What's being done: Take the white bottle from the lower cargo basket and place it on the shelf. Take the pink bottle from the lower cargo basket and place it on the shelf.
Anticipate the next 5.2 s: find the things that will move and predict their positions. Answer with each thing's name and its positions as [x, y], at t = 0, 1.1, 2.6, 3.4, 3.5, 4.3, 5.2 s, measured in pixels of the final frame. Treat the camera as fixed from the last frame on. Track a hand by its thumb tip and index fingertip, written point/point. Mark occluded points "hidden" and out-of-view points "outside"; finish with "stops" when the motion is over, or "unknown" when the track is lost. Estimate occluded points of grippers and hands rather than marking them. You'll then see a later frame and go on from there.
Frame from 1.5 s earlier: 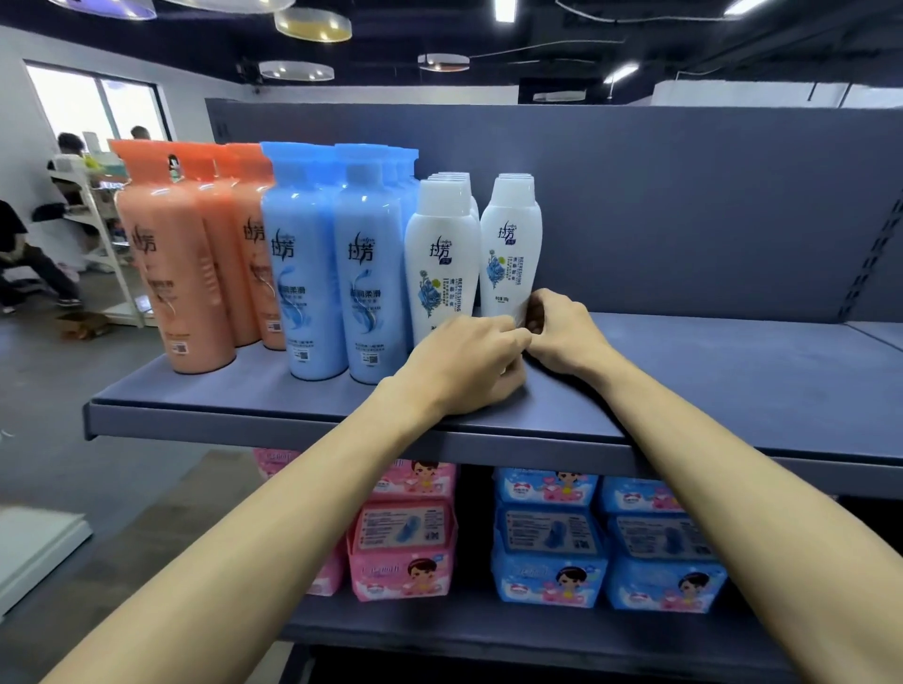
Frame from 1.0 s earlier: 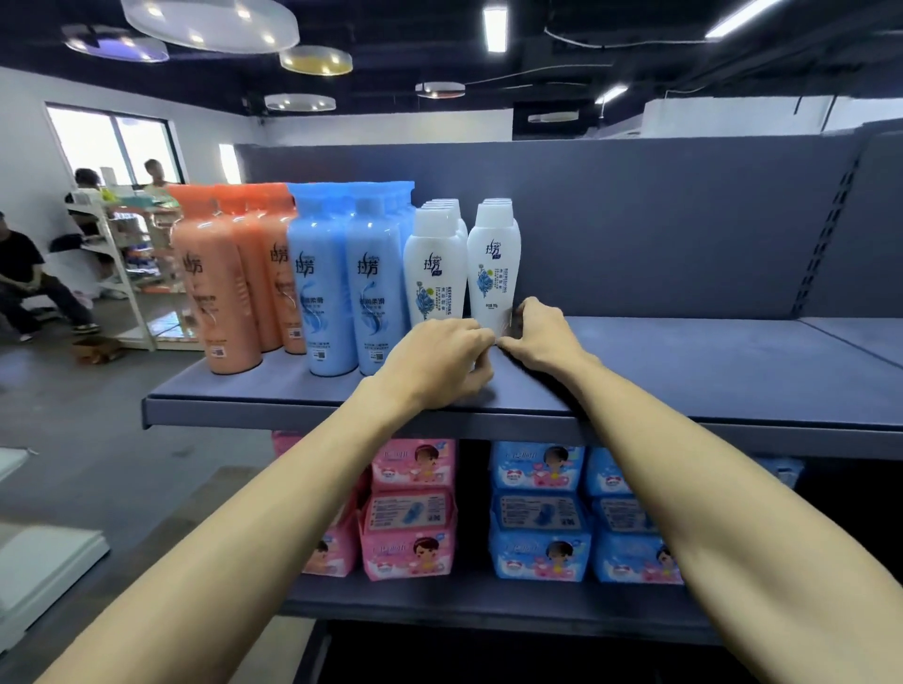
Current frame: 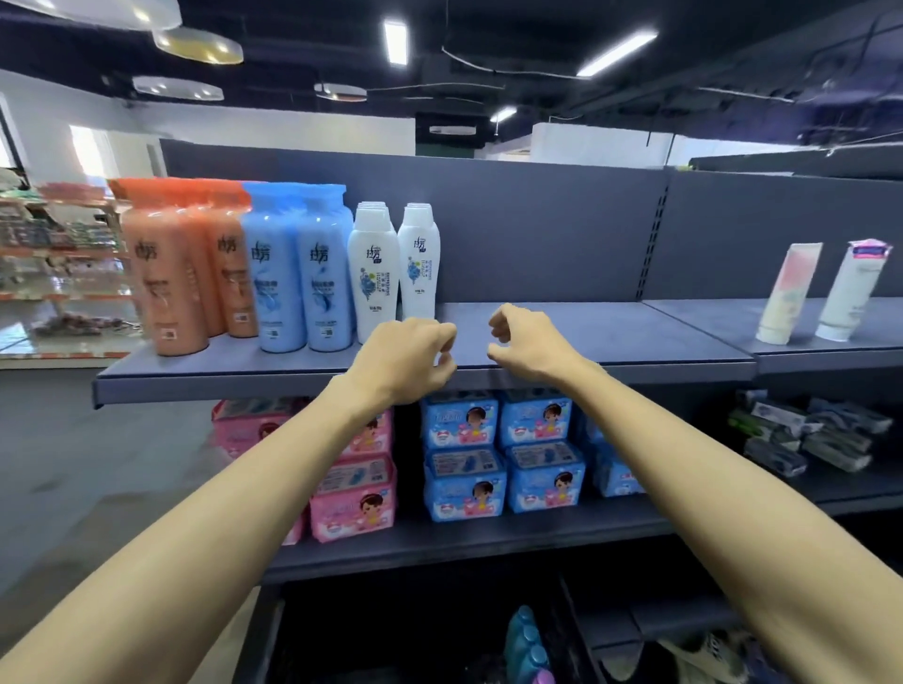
pink bottle: hidden outside outside [507, 554] [505, 527] [534, 398] [536, 248]
left hand: [449, 351]/[439, 349] [495, 622]/[487, 617] outside [461, 589]/[457, 585] [459, 560]/[455, 556] [465, 410]/[463, 403] [473, 256]/[468, 253]
right hand: [494, 343]/[495, 326] [528, 621]/[528, 602] outside [499, 575]/[518, 561] [497, 546]/[503, 529] [512, 400]/[519, 384] [515, 234]/[520, 217]

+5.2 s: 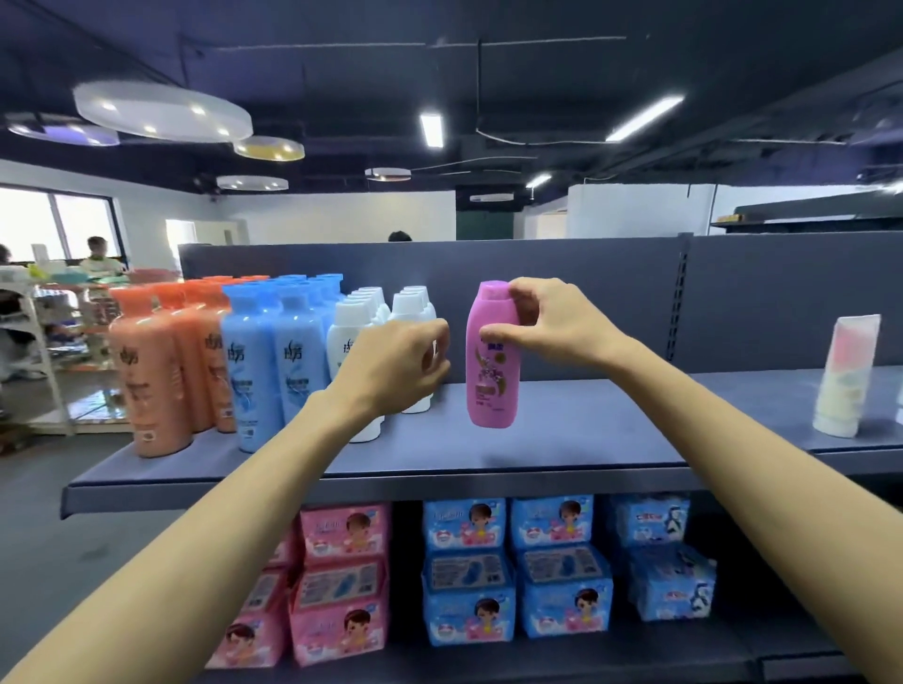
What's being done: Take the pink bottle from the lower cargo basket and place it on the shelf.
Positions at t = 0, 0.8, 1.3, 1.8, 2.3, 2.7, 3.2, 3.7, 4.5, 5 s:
pink bottle: [492, 355] [502, 388] [494, 373] [483, 357] [464, 342] [457, 340] stops
left hand: [442, 354]/[437, 351] [448, 400]/[442, 400] [450, 409]/[442, 406] [458, 396]/[453, 396] [458, 392]/[455, 388] [464, 391]/[460, 383] [459, 393]/[454, 391] [461, 388]/[450, 386] [513, 531]/[505, 516] outside
right hand: [484, 332]/[493, 311] [503, 437]/[504, 401] [492, 419]/[498, 385] [485, 397]/[495, 378] [466, 383]/[477, 362] [459, 379]/[473, 358] [455, 378]/[480, 358] [484, 386]/[500, 353] [545, 552]/[546, 528] outside

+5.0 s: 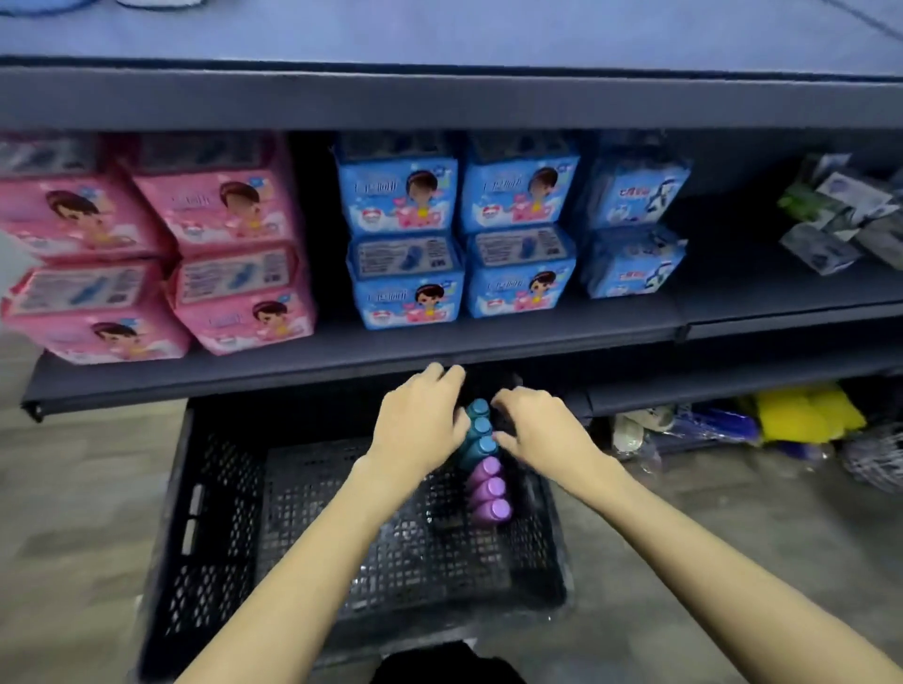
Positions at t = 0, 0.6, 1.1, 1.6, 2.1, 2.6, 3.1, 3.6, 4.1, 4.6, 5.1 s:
pink bottle: [492, 512] [492, 512] [460, 525] [449, 462] [466, 369] [471, 229] outside outside outside outside outside
left hand: [465, 402]/[457, 381] [445, 505]/[446, 482] [427, 539]/[425, 521] [417, 483]/[413, 465] [425, 409]/[422, 392] [420, 302]/[416, 292] [400, 37]/[384, 24] outside outside outside outside
right hand: [493, 432]/[496, 403] [500, 512]/[498, 509] [475, 532]/[469, 523] [452, 475]/[457, 455] [467, 377]/[481, 352] [475, 243]/[499, 208] outside outside outside outside outside

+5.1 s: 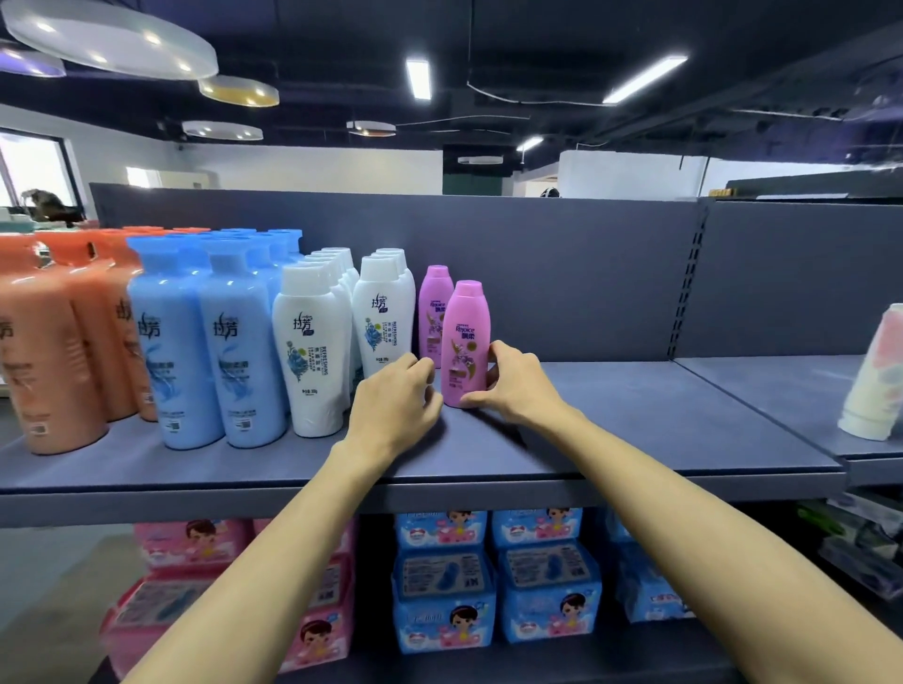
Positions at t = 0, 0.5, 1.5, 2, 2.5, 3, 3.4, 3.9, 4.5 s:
pink bottle: [464, 344] [447, 328] [437, 321] stops
left hand: [433, 389]/[420, 385] [429, 377]/[418, 378] [421, 377]/[412, 375] [433, 393]/[423, 387] [483, 506]/[475, 497] outside/[482, 672] outside outside outside
right hand: [458, 405]/[479, 370] [442, 381]/[464, 352] [432, 373]/[462, 343] [463, 386]/[476, 357] [527, 514]/[540, 500] outside/[536, 665] outside outside outside

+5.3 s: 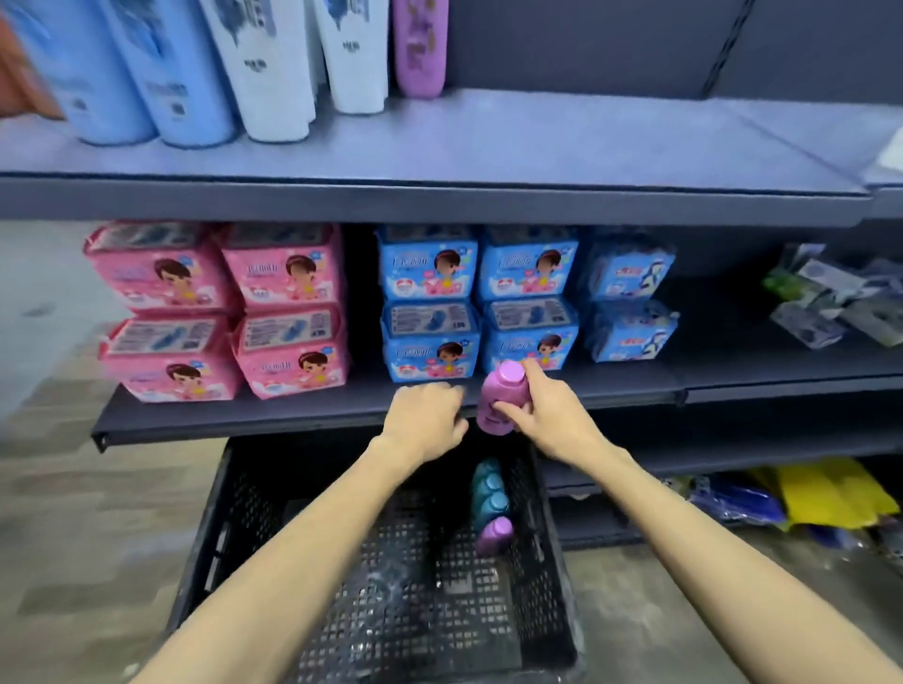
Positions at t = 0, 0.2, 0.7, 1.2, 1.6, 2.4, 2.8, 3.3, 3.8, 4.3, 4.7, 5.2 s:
pink bottle: [501, 398] [501, 359] [523, 198] [519, 20] [488, 24] [464, 37] [440, 29] [421, 23] [422, 21] outside stops
left hand: [465, 414]/[453, 400] [468, 369]/[454, 362] [465, 224]/[438, 223] [470, 46]/[433, 49] [440, 53]/[410, 60] [417, 58]/[395, 64] [394, 62]/[376, 67] [383, 62]/[363, 69] [387, 63]/[369, 69] [397, 96]/[377, 94] [467, 282]/[448, 259] [444, 457]/[440, 436]
right hand: [496, 407]/[511, 380] [499, 362]/[517, 333] [518, 197]/[543, 163] outside outside [470, 117]/[471, 94] [444, 111]/[457, 83] [426, 103]/[445, 82] [426, 97]/[450, 81] [443, 141]/[464, 112] [496, 265]/[512, 233] [493, 460]/[498, 432]

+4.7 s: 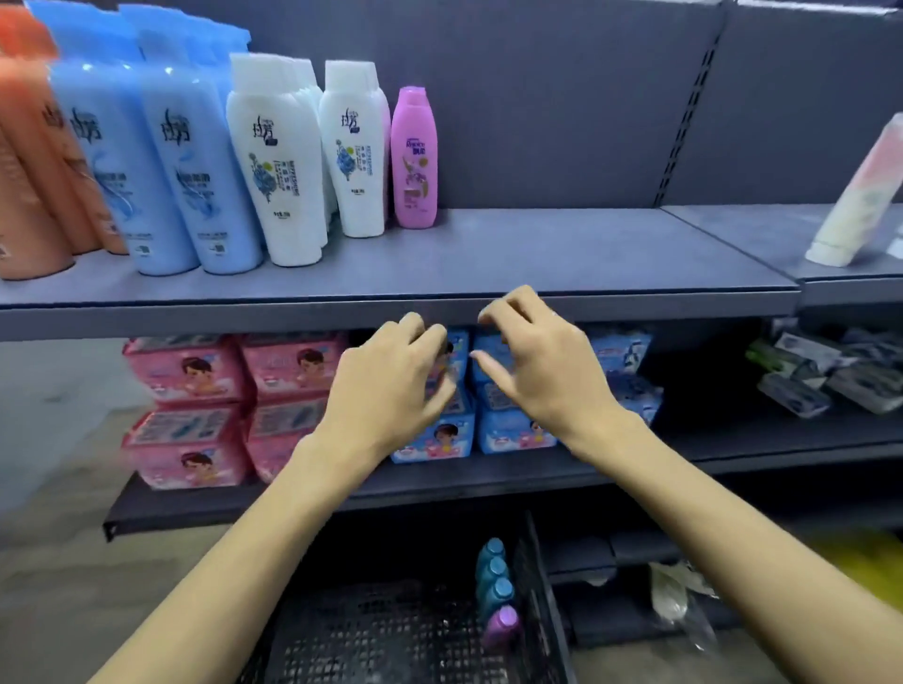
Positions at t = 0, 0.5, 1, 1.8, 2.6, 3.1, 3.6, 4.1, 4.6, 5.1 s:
pink bottle: [499, 628] [499, 628] [499, 628] [474, 644] [461, 538] [439, 467] [422, 310] [412, 142] [403, 191] [404, 183]
left hand: [451, 374]/[434, 354] [441, 539]/[437, 516] [444, 639]/[440, 613] [443, 674]/[438, 647] [423, 568]/[422, 554] [404, 469]/[403, 456] [379, 318]/[369, 312] [351, 196]/[345, 194] [350, 225]/[343, 228] [369, 231]/[358, 235]
right hand: [476, 358]/[488, 331] [490, 541]/[494, 510] [504, 653]/[500, 613] [488, 634]/[479, 640] [459, 560]/[469, 536] [438, 489]/[464, 475] [425, 338]/[437, 305] [403, 183]/[419, 134] [395, 213]/[412, 188] [407, 250]/[430, 217]

